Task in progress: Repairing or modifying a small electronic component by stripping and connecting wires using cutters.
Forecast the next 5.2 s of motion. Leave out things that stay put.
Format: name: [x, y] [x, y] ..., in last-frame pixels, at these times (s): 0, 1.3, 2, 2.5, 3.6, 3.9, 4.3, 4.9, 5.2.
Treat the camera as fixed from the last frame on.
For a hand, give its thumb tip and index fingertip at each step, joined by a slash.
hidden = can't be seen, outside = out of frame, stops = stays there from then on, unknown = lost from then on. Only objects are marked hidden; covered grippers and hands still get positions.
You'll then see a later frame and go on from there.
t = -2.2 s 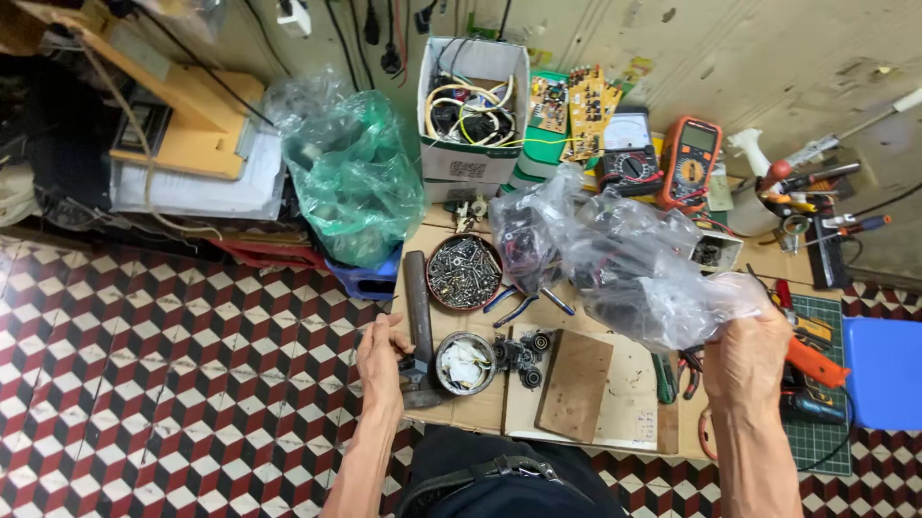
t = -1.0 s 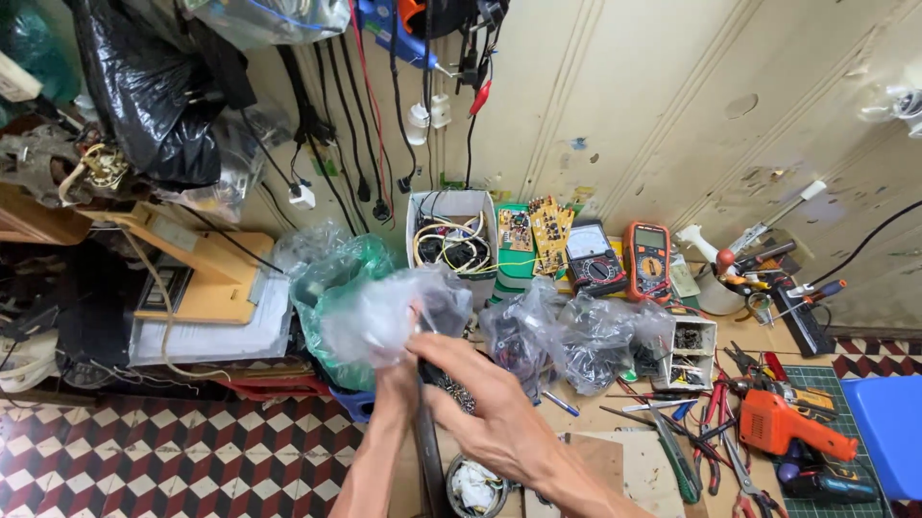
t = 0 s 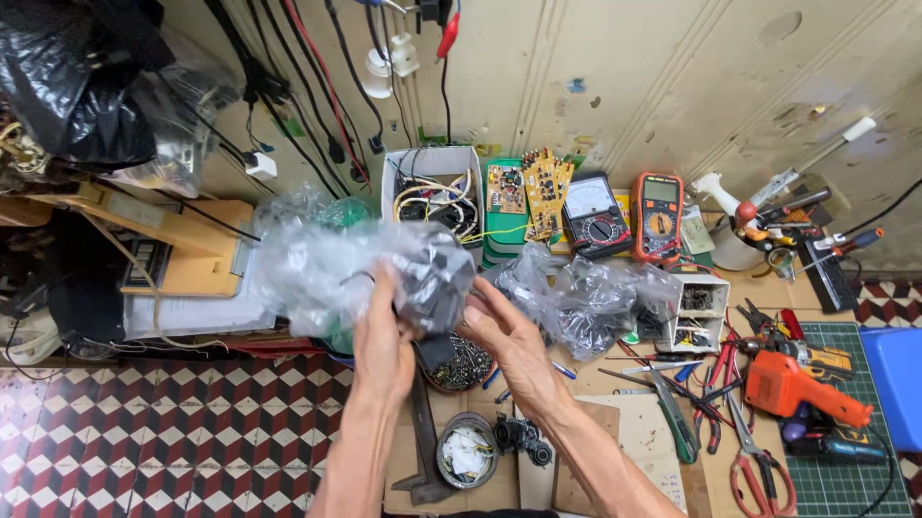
large clear bag of dark components: [389, 281] [430, 166] stops
clear bag with red and blue wires: [521, 285] [572, 307] [587, 324] [601, 363] [496, 303] [508, 299] stops
clear bag of black and yellow parts: [605, 302] [606, 268] [625, 281] [634, 290] [613, 297] stops
black box capacitor with wire leads: [436, 353] [429, 474] hidden hidden [424, 452] [452, 435] [527, 478] [616, 461] [632, 429]
left hand: [380, 272]/[408, 265] [409, 391]/[424, 389] [488, 334]/[491, 320] [505, 313]/[508, 294] [378, 384]/[387, 369] [397, 368]/[412, 344] [478, 395]/[493, 378] [598, 416]/[609, 420] [612, 408]/[589, 389]
right hand: [482, 309]/[480, 283] [598, 278]/[595, 273] [626, 318]/[614, 311] [637, 367]/[627, 353] [507, 329]/[510, 290] [588, 435]/[582, 402] [506, 495]/[522, 448] [647, 444]/[610, 467] [715, 420]/[690, 430]

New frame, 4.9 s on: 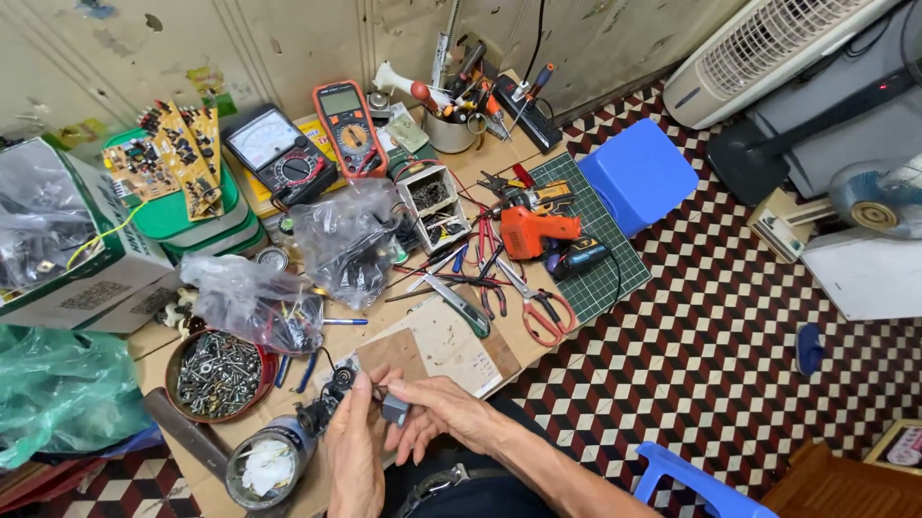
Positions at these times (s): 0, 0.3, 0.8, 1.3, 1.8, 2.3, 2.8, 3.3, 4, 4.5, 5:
clear bag of black and yellow parts: [350, 242] [350, 242] [348, 237] [358, 278] [372, 341] [316, 394] [338, 334] [339, 322] [376, 255] [362, 268] [362, 268]
black box capacitor with wire leads: [393, 409] [412, 362] [440, 419] [423, 404] [405, 388] [356, 416] [372, 363] [371, 360] [412, 343] [437, 332] [420, 298]
red lighter: [523, 176] [523, 176] [523, 176] [523, 176] [523, 176] [523, 176] [523, 176] [523, 176] [523, 176] [514, 175] [481, 223]
yellow cordless drill: [545, 194] [545, 194] [545, 194] [545, 194] [545, 194] [545, 194] [545, 194] [545, 194] [545, 179] [530, 181] [530, 181]
left hand: [358, 380]/[385, 370] [378, 360]/[362, 350] [393, 392]/[387, 388] [375, 318]/[331, 298] [376, 367]/[385, 362] [298, 407]/[325, 405] [320, 344]/[342, 348] [323, 336]/[339, 337] [364, 277]/[364, 278] [393, 324]/[402, 315] [366, 308]/[378, 291]
right hand: [402, 380]/[390, 418] [482, 307]/[475, 324] [363, 231]/[362, 162] [381, 334]/[375, 332] [427, 265]/[421, 260] [450, 294]/[441, 272] [451, 207]/[460, 210] [461, 202]/[466, 205] [554, 173]/[559, 166] [513, 181]/[518, 168] [477, 217]/[485, 221]

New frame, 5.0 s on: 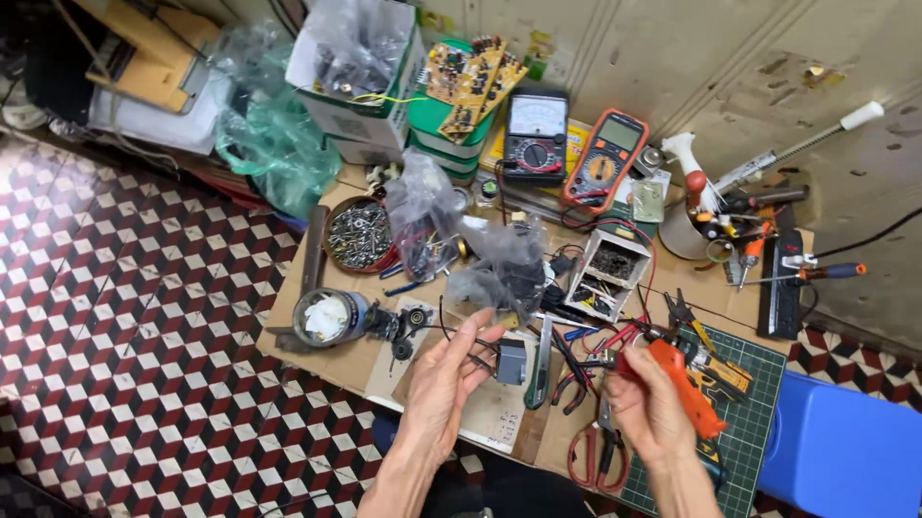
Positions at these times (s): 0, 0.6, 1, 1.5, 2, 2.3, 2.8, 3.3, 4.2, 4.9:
black box capacitor with wire leads: [510, 361] [139, 364] outside outside outside outside outside outside outside outside
red lighter: [628, 357] [191, 307] outside outside outside outside outside outside outside outside
left hand: [466, 324]/[490, 317] [58, 336]/[128, 324] outside outside outside outside outside outside outside outside
right hand: [631, 349]/[633, 359] [190, 304]/[179, 293] outside outside outside outside outside outside outside outside

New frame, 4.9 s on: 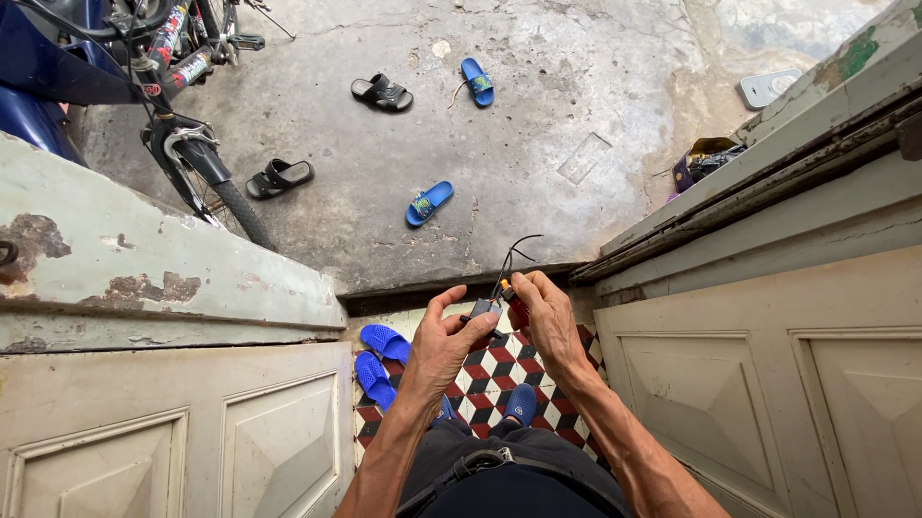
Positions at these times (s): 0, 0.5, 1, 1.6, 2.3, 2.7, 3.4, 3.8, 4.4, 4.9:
black box capacitor with wire leads: [483, 315] [474, 310] [489, 320] [498, 320] [492, 323] [503, 329] [500, 330] [494, 323] [484, 330] [492, 337]
red lighter: [513, 299] [517, 311] [525, 318] [529, 325] [541, 337] [534, 329] [532, 333] [527, 335] [526, 338] [522, 331]
left hand: [490, 319]/[464, 292] [494, 323]/[454, 272] [500, 326]/[466, 283] [504, 322]/[480, 288] [501, 327]/[478, 283] [503, 330]/[483, 291] [505, 331]/[481, 290] [514, 343]/[483, 286] [466, 328]/[486, 324] [477, 335]/[484, 319]
right hand: [521, 277]/[514, 301] [523, 285]/[518, 311] [533, 289]/[525, 313] [536, 299]/[528, 321] [540, 306]/[531, 335] [542, 308]/[529, 328] [539, 310]/[530, 333] [537, 311]/[525, 333] [526, 302]/[515, 338] [527, 307]/[515, 331]

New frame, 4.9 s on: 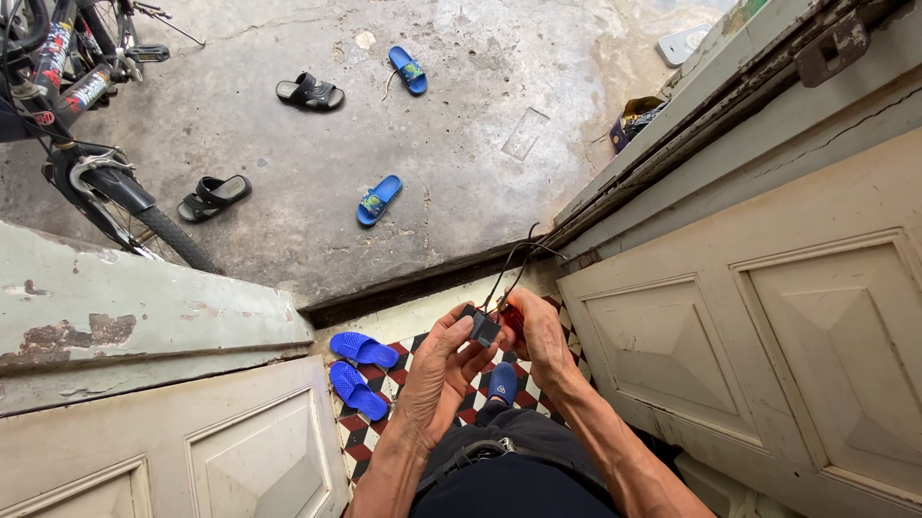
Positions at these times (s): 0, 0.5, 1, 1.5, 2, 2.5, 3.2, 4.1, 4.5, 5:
red lighter: [511, 319] [515, 321] [518, 320] [523, 316] [522, 319] [525, 321] [528, 332] [514, 325] stops
left hand: [464, 326]/[471, 310] [465, 325]/[471, 308] [466, 327]/[470, 309] [473, 331]/[473, 311] [469, 328]/[475, 312] [471, 331]/[472, 312] [486, 351]/[471, 312] [477, 364]/[470, 328] stops
right hand: [515, 294]/[505, 320] [520, 295]/[508, 322] [522, 295]/[517, 321] [530, 291]/[524, 316] [529, 296]/[521, 319] [532, 295]/[523, 322] [530, 311]/[518, 340] [516, 302]/[512, 336] [512, 303]/[508, 333] [519, 301]/[509, 329]

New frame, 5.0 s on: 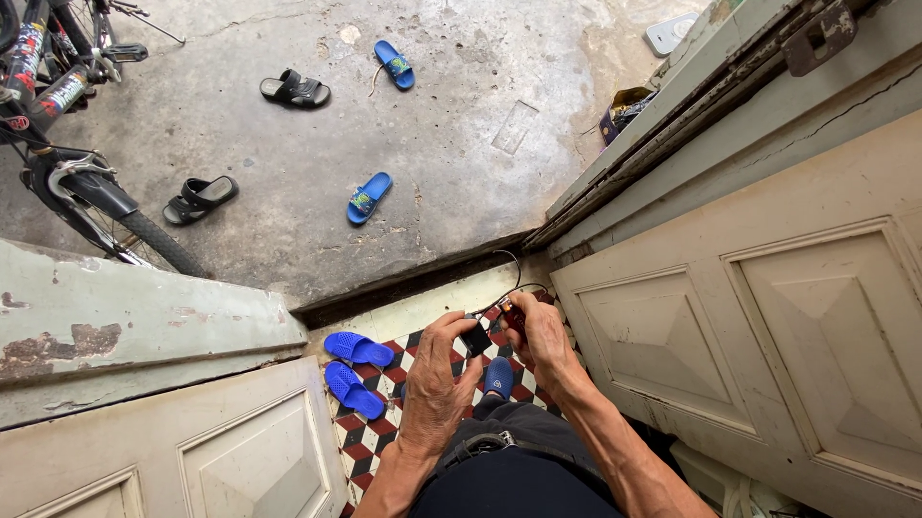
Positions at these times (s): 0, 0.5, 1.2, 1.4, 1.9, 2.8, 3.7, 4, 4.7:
black box capacitor with wire leads: [474, 338] [479, 334] [634, 444] outside outside outside hidden hidden hidden
red lighter: [513, 318] [525, 318] outside outside outside hidden hidden hidden hidden
left hand: [483, 359]/[472, 323] [483, 357]/[481, 320] [633, 475]/[641, 422] outside outside outside unknown
right hand: [515, 295]/[507, 325] [535, 299]/[519, 330] [698, 504]/[678, 512] outside outside unknown

